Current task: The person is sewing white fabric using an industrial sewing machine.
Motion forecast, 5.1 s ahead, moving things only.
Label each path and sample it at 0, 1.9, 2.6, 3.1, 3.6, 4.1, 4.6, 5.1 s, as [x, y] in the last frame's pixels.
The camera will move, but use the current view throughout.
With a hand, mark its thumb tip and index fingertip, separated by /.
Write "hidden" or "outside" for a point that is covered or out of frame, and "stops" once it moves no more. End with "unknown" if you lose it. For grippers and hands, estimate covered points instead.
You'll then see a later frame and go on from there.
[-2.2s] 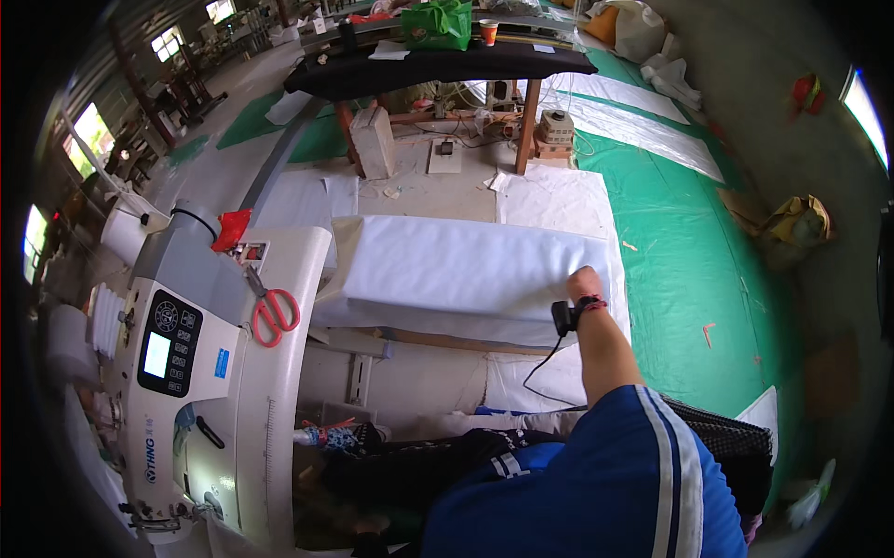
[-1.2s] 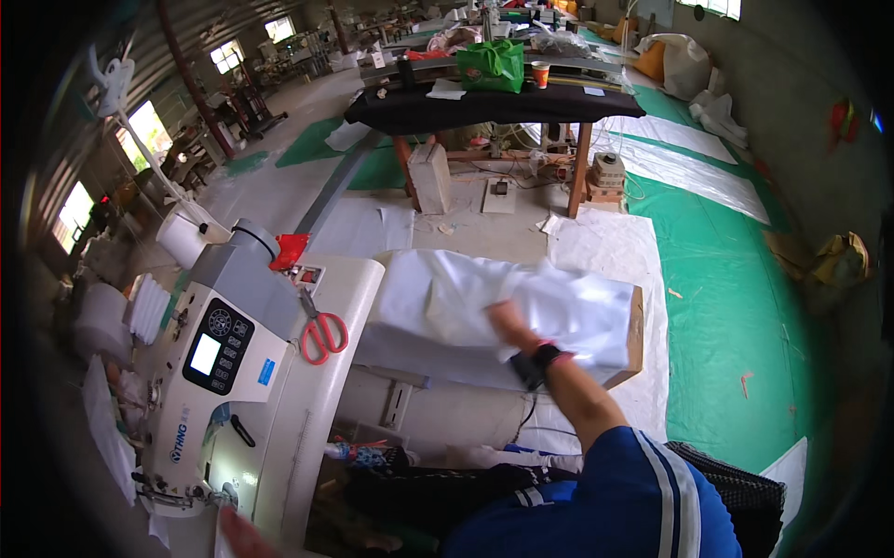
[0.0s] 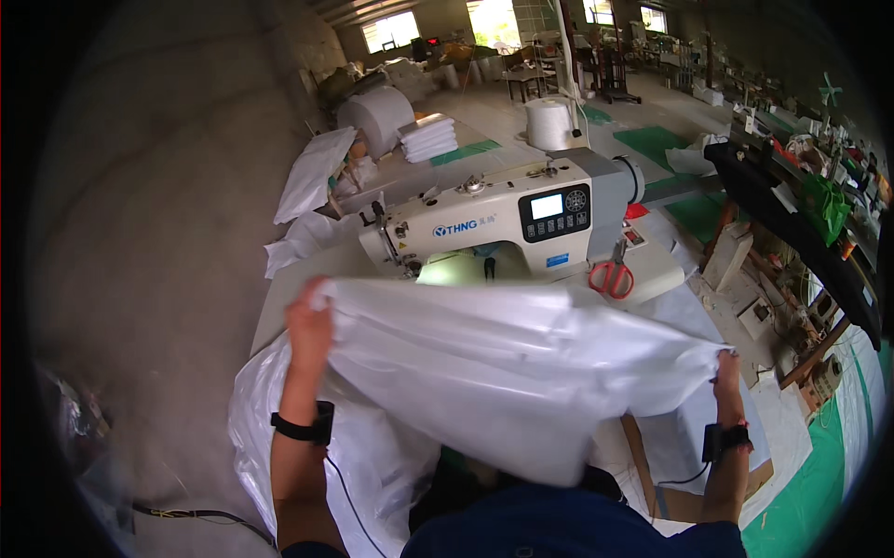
white fabric sheet: [510, 365] [351, 391] [355, 414] [355, 428] stops
large glossy white bag: [342, 453] [342, 453] [342, 453] [342, 453] [265, 431] [268, 419] stops
left hand: [315, 298]/[316, 279] [259, 382]/[242, 383] [271, 353]/[259, 344] [383, 328]/[372, 323] [399, 308]/[393, 305] [401, 305]/[402, 304] [403, 302]/[403, 308] [412, 298]/[414, 304]
right hand: [725, 362]/[722, 362] [452, 461]/[458, 463] [440, 470]/[449, 482] [446, 480]/[456, 491] [445, 468]/[458, 477] [412, 310]/[414, 315] [409, 309]/[413, 314] [419, 322]/[421, 311]

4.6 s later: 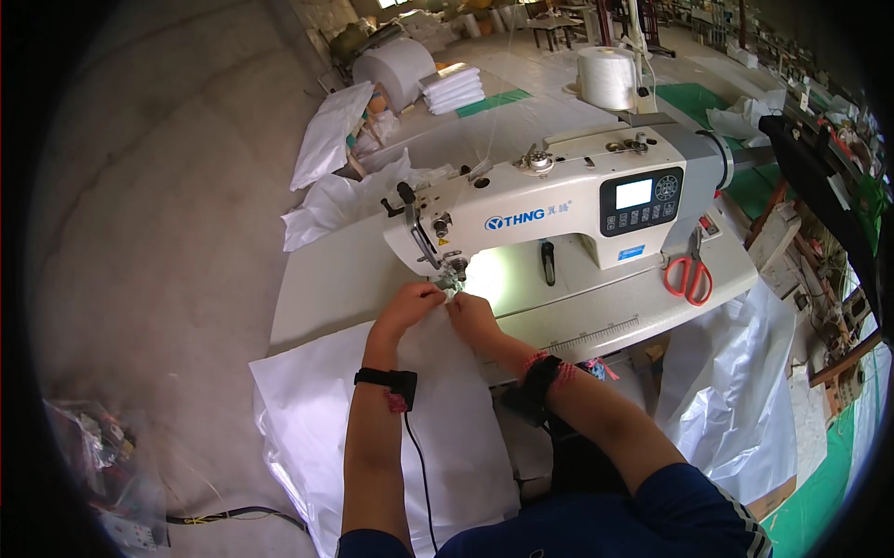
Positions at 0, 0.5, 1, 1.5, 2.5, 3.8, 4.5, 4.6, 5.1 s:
white fabric sheet: [391, 435] [392, 440] [392, 440] [385, 435] [377, 429] [374, 417] [372, 416] [370, 419] [366, 405]
left hand: [442, 296]/[441, 302] [453, 293]/[455, 299] [458, 293]/[460, 297] [458, 295]/[450, 304] [461, 318]/[459, 299] [471, 326]/[465, 306] [469, 337]/[464, 315] [469, 344]/[464, 322] [467, 321]/[462, 304]
right hand: [449, 303]/[453, 308] [461, 320]/[464, 305] [484, 326]/[481, 329] [464, 328]/[467, 314] [463, 337]/[466, 320] [478, 265]/[472, 268] [471, 255]/[470, 269] [471, 256]/[470, 266] [497, 398]/[500, 397]

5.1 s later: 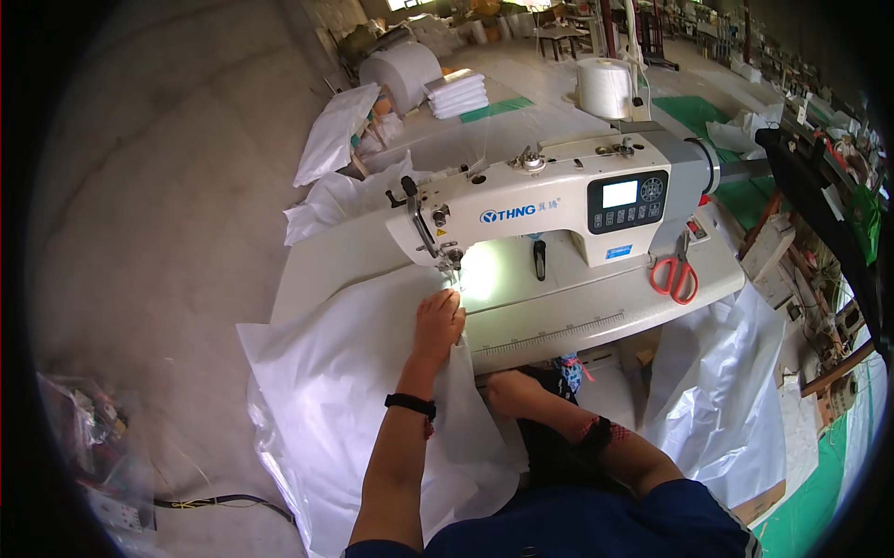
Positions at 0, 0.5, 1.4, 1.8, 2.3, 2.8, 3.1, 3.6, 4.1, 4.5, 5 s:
white fabric sheet: [360, 391] [367, 373] [356, 371] [366, 384] [364, 389] [368, 408] [361, 414] [361, 400] [363, 402] [358, 400] [360, 388]
large glossy white bag: [277, 460] [268, 456] [326, 538] [335, 549] [334, 556] outside outside [320, 557] outside outside [324, 543]
left hand: [461, 313]/[457, 297] [379, 420]/[363, 403] [295, 393]/[286, 372] [335, 393]/[322, 376] [401, 477]/[393, 466] [432, 493]/[422, 495] [402, 496]/[394, 500] [427, 478]/[425, 476] [441, 450]/[443, 455] [453, 452]/[455, 457] [451, 459]/[446, 467]
right hand: [487, 389]/[490, 389] [407, 420]/[405, 407] [413, 519]/[409, 513] [445, 508]/[442, 502] [455, 499]/[458, 493] [457, 478]/[466, 484] [442, 456]/[452, 460] [431, 499]/[433, 499] [461, 456]/[471, 452] [456, 498]/[467, 499] [450, 491]/[449, 490]

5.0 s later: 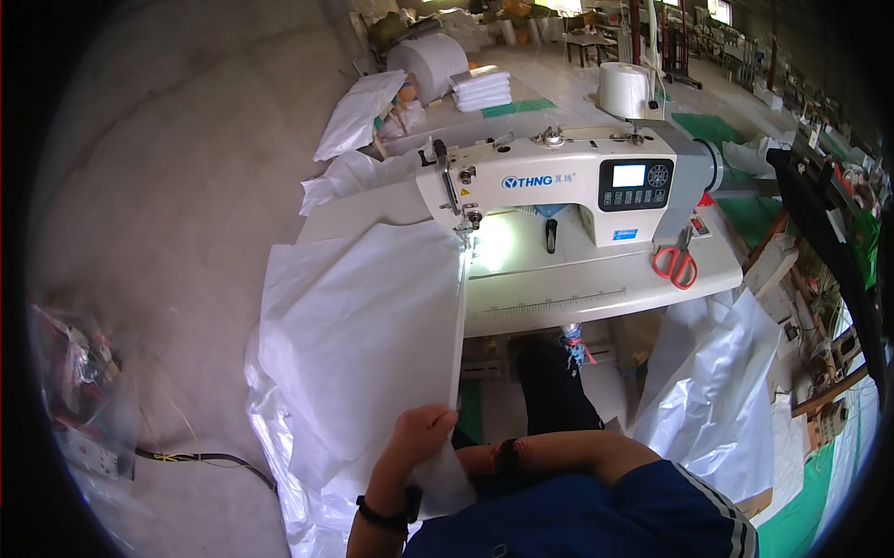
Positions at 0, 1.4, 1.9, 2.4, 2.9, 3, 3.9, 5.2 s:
white fabric sheet: [366, 342] [363, 332] [361, 331] [364, 314] [366, 285] [365, 276] [359, 286] [376, 317]
large glossy white bag: [307, 495] [311, 478] [310, 479] [305, 462] [345, 439] [362, 432] [315, 435] [338, 469]
left hand: [450, 415]/[443, 425] [476, 369]/[471, 375] [489, 378]/[484, 381] [404, 349]/[399, 348] [364, 283]/[355, 270] [364, 271]/[352, 259] [332, 352]/[327, 339] [342, 331]/[335, 326]
right hand: [441, 460]/[440, 459] [453, 354]/[443, 353] [476, 300]/[484, 292] [477, 308]/[484, 285] [475, 283]/[482, 264] [473, 279]/[480, 269] [440, 336]/[445, 328] [453, 412]/[448, 423]

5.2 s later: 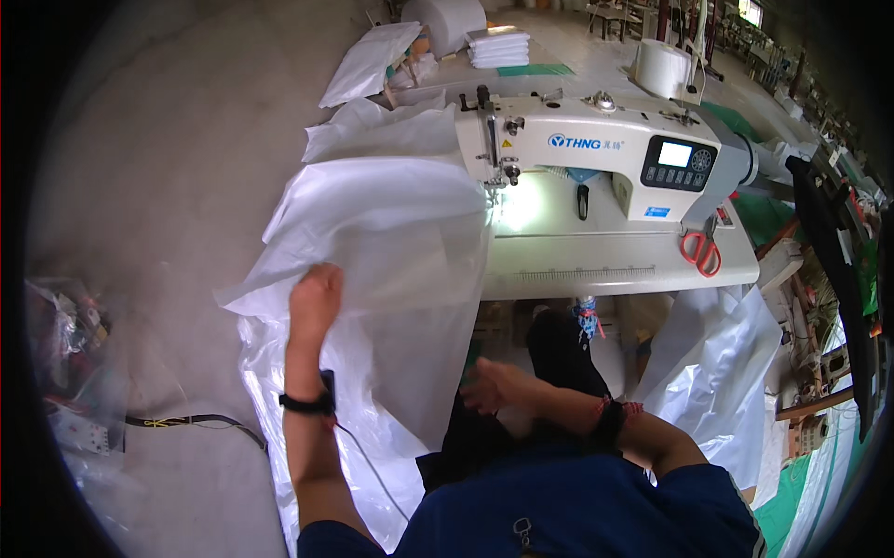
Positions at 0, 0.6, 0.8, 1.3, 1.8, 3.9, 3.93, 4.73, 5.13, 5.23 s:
white fabric sheet: [391, 272] [390, 269] [377, 273] [380, 281] [369, 281] [371, 258] [371, 257] [378, 238] [384, 230] [384, 229]
large glossy white bag: [342, 439] [325, 427] [303, 436] [310, 450] [317, 453] [331, 447] [331, 446] [331, 420] [371, 385] [372, 382]
left hand: [351, 286]/[343, 280] [469, 401]/[469, 398] [459, 341]/[469, 327] [473, 371]/[463, 374] [457, 378]/[447, 383] [495, 359]/[487, 369] [496, 357]/[489, 366] [364, 281]/[356, 251] [356, 241]/[353, 224] [357, 238]/[354, 220]
right hand: [469, 381]/[461, 391] [472, 361]/[466, 363] [467, 367]/[461, 367] [461, 398]/[463, 396] [450, 427]/[446, 416] [492, 294]/[504, 260] [493, 295]/[505, 261] [494, 279]/[501, 250] [496, 254]/[500, 236] [496, 246]/[499, 229]

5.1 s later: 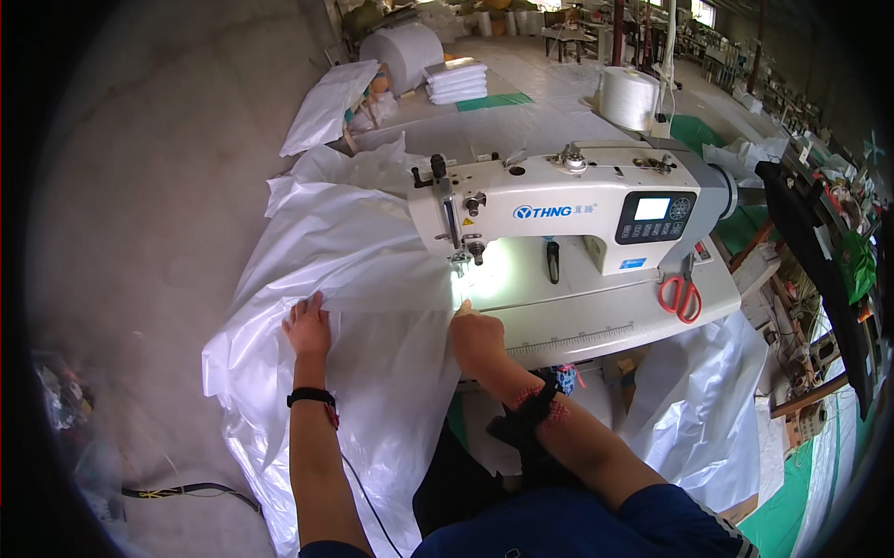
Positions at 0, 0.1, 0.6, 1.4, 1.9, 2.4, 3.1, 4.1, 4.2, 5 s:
white fabric sheet: [349, 307] [349, 305] [346, 303] [328, 376] [348, 390] [355, 343] [357, 338] [363, 355] [363, 356] [357, 349]
large glossy white bag: [356, 467] [356, 465] [358, 464] [331, 527] outside [272, 463] [330, 501] [316, 523] [316, 524] [301, 516]
left hand: [322, 316]/[317, 297] [323, 312]/[318, 294] [314, 318]/[309, 304] [400, 526]/[406, 518] [358, 362]/[336, 345] [324, 339]/[317, 325] [302, 353]/[300, 344] [410, 431]/[410, 431] [403, 431]/[402, 432] [362, 415]/[354, 417]
right hand: [466, 325]/[469, 304] [466, 316]/[467, 297] [464, 303]/[464, 299] [451, 366]/[458, 371] [441, 428]/[437, 428] [389, 382]/[390, 367] [391, 436]/[387, 416] [454, 436]/[449, 440] [456, 433]/[454, 431] [428, 432]/[430, 443]

